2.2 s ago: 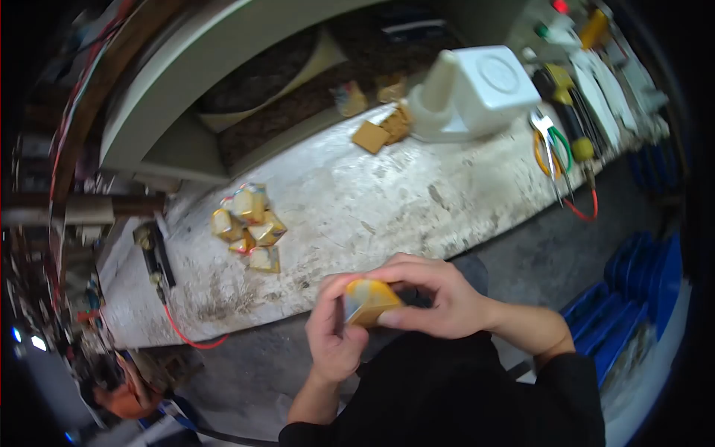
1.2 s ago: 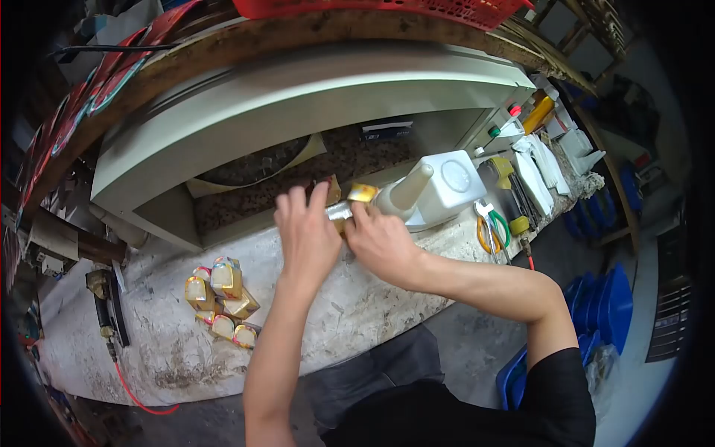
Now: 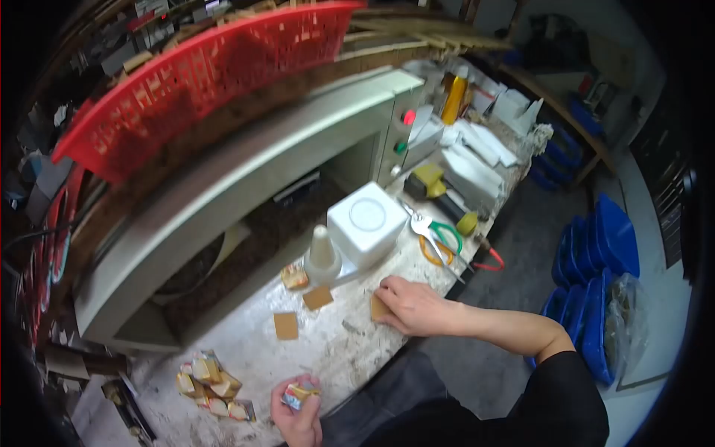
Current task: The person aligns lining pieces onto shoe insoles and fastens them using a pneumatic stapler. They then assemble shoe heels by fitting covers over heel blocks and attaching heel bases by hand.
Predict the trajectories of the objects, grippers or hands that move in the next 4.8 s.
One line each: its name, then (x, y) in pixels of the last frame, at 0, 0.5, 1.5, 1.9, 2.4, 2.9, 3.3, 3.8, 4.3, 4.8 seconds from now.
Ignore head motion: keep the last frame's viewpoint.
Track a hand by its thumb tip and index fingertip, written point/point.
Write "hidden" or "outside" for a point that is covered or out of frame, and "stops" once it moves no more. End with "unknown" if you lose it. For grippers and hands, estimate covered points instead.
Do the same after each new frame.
shiny gold patterned heel block: (299, 394) (308, 408) (347, 382) (368, 381) (343, 382) (340, 379) (350, 392) (339, 381) (365, 399) (381, 382)
tan square heel base: (380, 307) (365, 214) (405, 326) (385, 369) (367, 380) (357, 390) (360, 403) (355, 390) (376, 407) (389, 389)
left hand: (314, 399)/(288, 376) (327, 413)/(307, 388) (344, 397)/(324, 360) (359, 404)/(344, 365) (351, 388)/(327, 370) (359, 394)/(326, 373) (363, 406)/(336, 385) (357, 397)/(311, 368) (380, 412)/(339, 383) (398, 392)/(365, 363)
right hand: (384, 306)/(383, 281) (376, 224)/(363, 205) (426, 338)/(374, 307) (412, 386)/(363, 355) (378, 393)/(359, 359) (364, 397)/(332, 359) (373, 408)/(337, 378) (366, 400)/(335, 360) (378, 410)/(357, 380) (395, 394)/(374, 371)

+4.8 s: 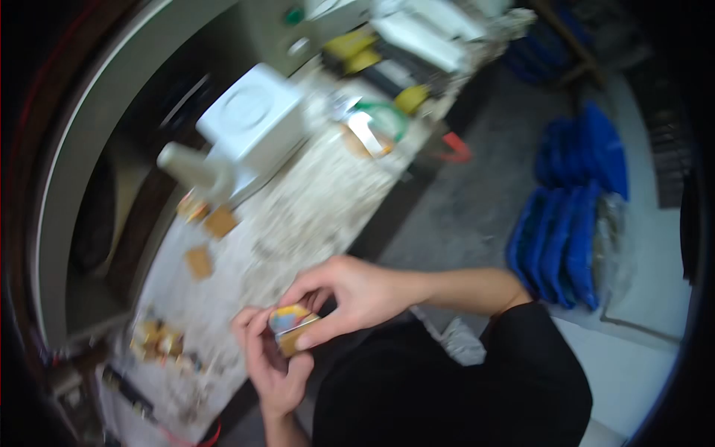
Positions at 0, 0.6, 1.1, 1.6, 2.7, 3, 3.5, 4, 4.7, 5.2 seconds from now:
shiny gold patterned heel block: (290, 325) (337, 183) (337, 184) (341, 183) (303, 235) (351, 187) (348, 189) (350, 187) (179, 366) (161, 357)
tan square heel base: (298, 337) (344, 171) (341, 177) (344, 175) (293, 229) (356, 180) (352, 182) (354, 180) (173, 357) hidden
silver metal pliers: (363, 130) (362, 119) (514, 149) (382, 141) (408, 150) (480, 156) (385, 184) (414, 144) (351, 126) (351, 126)
left hand: (303, 346)/(271, 300) (346, 195)/(314, 173) (343, 195)/(298, 173) (347, 196)/(303, 173) (310, 248)/(273, 224) (356, 199)/(324, 172) (354, 202)/(325, 176) (351, 196)/(321, 173) (191, 364)/(163, 367) (210, 357)/(188, 356)
right hand: (306, 344)/(282, 311) (370, 148)/(377, 114) (439, 224)/(482, 166) (400, 212)/(369, 158) (410, 179)/(396, 139) (500, 193)/(468, 154) (435, 202)/(426, 159) (433, 165)/(414, 137) (301, 253)/(290, 266) (235, 286)/(247, 315)

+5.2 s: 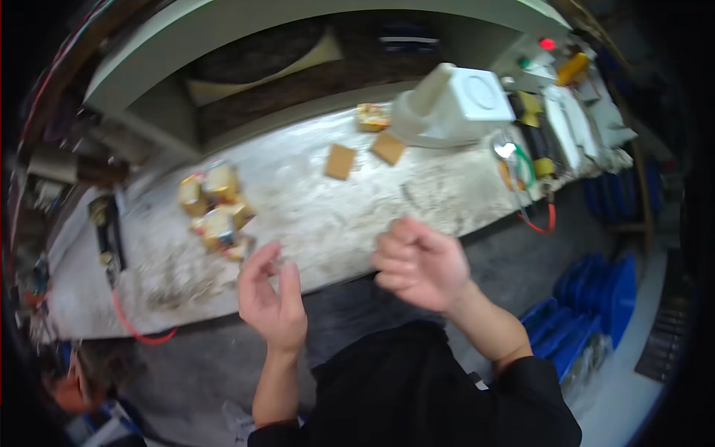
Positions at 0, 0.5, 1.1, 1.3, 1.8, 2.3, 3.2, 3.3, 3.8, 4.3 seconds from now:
shiny gold patterned heel block: (373, 116) (373, 116) (365, 122) (313, 165) (335, 253) (334, 268) (355, 280) (356, 278) (341, 281) (374, 280)
tan square heel base: (388, 148) (388, 148) (400, 169) (416, 183) hidden hidden hidden hidden hidden hidden
tan square heel base: (340, 161) (340, 161) (340, 161) (340, 161) (340, 161) (343, 177) (434, 196) (440, 198) (436, 222) (438, 219)
left hand: (301, 264)/(277, 249) (379, 267)/(381, 251) (362, 129)/(361, 105) (325, 181)/(304, 149) (341, 271)/(315, 236) (339, 290)/(323, 252) (348, 292)/(339, 259) (350, 289)/(341, 255) (334, 292)/(332, 259) (366, 288)/(358, 257)
right hand: (411, 213)/(416, 242) (410, 231)/(408, 252) (404, 189)/(421, 169) (415, 202)/(429, 183) unknown

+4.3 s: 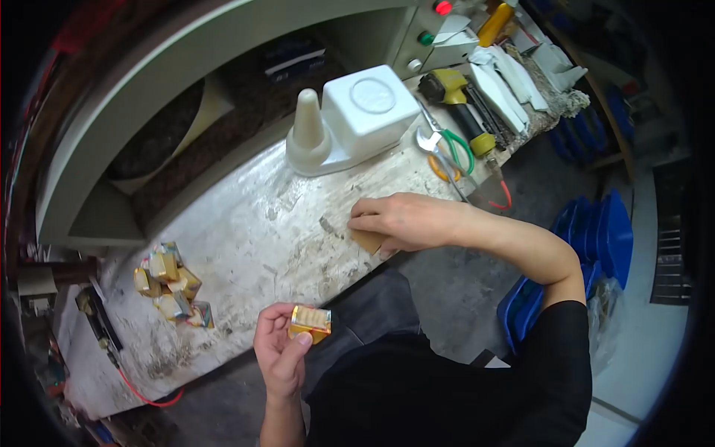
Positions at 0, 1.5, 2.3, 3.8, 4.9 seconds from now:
shiny gold patterned heel block: (311, 323) (300, 306) (323, 317) (309, 364) (295, 364)
tan square heel base: (368, 238) (381, 96) (400, 252) (338, 362) (309, 371)
left hand: (303, 334)/(290, 304) (304, 322)/(290, 292) (307, 311)/(314, 261) (344, 363)/(312, 335) (309, 383)/(263, 328)
right hand: (384, 249)/(360, 231) (394, 108)/(373, 80) (426, 290)/(368, 217) (348, 369)/(316, 332) (326, 384)/(289, 320)

